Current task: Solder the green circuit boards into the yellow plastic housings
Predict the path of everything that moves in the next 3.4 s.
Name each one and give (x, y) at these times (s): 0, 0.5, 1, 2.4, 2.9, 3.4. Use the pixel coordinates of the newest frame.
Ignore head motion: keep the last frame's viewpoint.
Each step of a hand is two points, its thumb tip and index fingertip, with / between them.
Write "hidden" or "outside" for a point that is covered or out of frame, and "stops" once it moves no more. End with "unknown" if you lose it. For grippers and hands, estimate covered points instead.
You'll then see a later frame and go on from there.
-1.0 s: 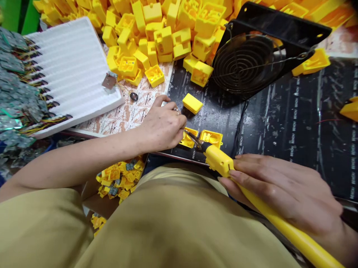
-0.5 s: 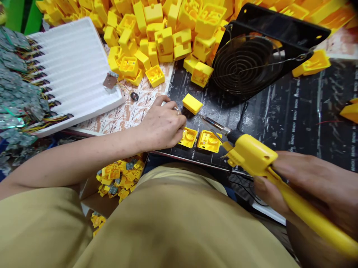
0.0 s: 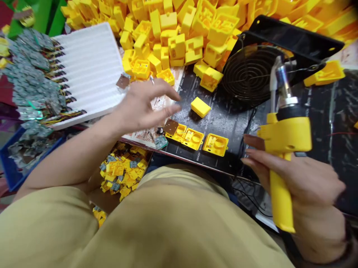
yellow soldering gun: (286, 136) (253, 134) (256, 134) (207, 127) (201, 116) (194, 104)
yellow plastic housing: (215, 144) (213, 145) (218, 144) (196, 145) hidden hidden
yellow plastic housing: (200, 107) (200, 107) (192, 133) (185, 140) (185, 140) hidden
green circuit board with wires: (123, 82) (123, 82) (123, 82) hidden (170, 135) (166, 131)
left hand: (184, 115)/(183, 104) (136, 149)/(153, 132) (183, 144)/(197, 125) (134, 92)/(134, 91) (170, 105)/(167, 109) (160, 112)/(161, 110)
right hand: (237, 156)/(237, 149) (215, 155)/(220, 148) (217, 154)/(222, 143) (192, 154)/(190, 143) unknown

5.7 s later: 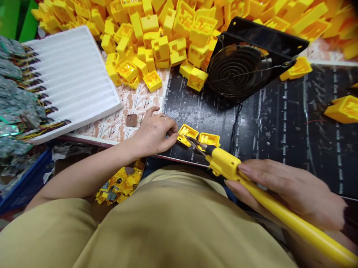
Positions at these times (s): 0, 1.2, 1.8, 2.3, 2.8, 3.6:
yellow soldering gun: (225, 163) hidden (227, 153) (243, 152) (242, 127) hidden
yellow plastic housing: (187, 135) (186, 136) (188, 138) (189, 136) (191, 137) (176, 119)
green circuit board with brown back: (131, 120) (131, 120) (131, 120) (131, 120) (131, 120) (169, 135)
left hand: (175, 133)/(173, 136) (175, 130)/(174, 132) (181, 127)/(178, 129) (182, 126)/(178, 129) (184, 126)/(182, 122) (140, 121)/(142, 119)

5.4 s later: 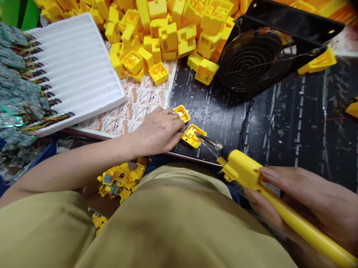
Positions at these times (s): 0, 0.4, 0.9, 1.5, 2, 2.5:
yellow soldering gun: hidden (233, 171) (236, 171) (258, 164) (248, 161) (247, 162)
left hand: (181, 132)/(178, 133) (185, 133)/(179, 134) (187, 133)/(180, 134) (187, 134)/(180, 134) (185, 133)/(179, 136) (190, 124)/(183, 129)

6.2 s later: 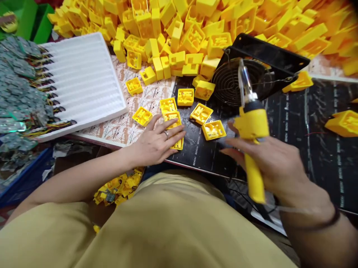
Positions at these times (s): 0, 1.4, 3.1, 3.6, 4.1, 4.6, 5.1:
yellow soldering gun: (252, 125) (214, 132) hidden (200, 126) (174, 120) (201, 121) (169, 112)
yellow plastic housing: (172, 121) (174, 137) (175, 149) (175, 149) (173, 146) (175, 146) hidden
yellow plastic housing: (177, 141) (190, 148) (189, 153) (184, 152) (187, 151) (190, 150) hidden
yellow plastic housing: (214, 130) (207, 153) hidden hidden (208, 154) stops
yellow plastic housing: (142, 116) (142, 116) (142, 116) (142, 116) (161, 143) (156, 143) (156, 143)
green circuit board with wires: hidden hidden (32, 97) (135, 122) (136, 137) (142, 135) (152, 131)
left hand: (177, 148)/(186, 133) (163, 146)/(174, 137) (37, 105)/(32, 96) (136, 122)/(134, 123) (141, 132)/(144, 126) (146, 122)/(144, 122) (150, 133)/(150, 111)
right hand: (224, 150)/(221, 140) (195, 157)/(190, 146) unknown

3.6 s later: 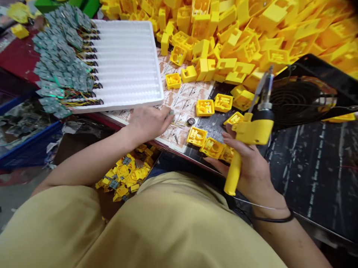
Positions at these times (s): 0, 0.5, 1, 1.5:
yellow soldering gun: (253, 132) (222, 119) (263, 126) (225, 110)
yellow plastic housing: (213, 148) (213, 146) (220, 146) hidden
yellow plastic housing: (228, 154) (233, 154) (239, 153) hidden
green circuit board with wires: (169, 114) (167, 129) (178, 128) (193, 125)
left hand: (173, 114)/(166, 115) (176, 125)/(176, 119) (187, 116)/(182, 115) (190, 128)/(190, 106)
right hand: (209, 156)/(222, 139) (199, 148)/(203, 132) (214, 155)/(230, 142) (200, 134)/(207, 125)

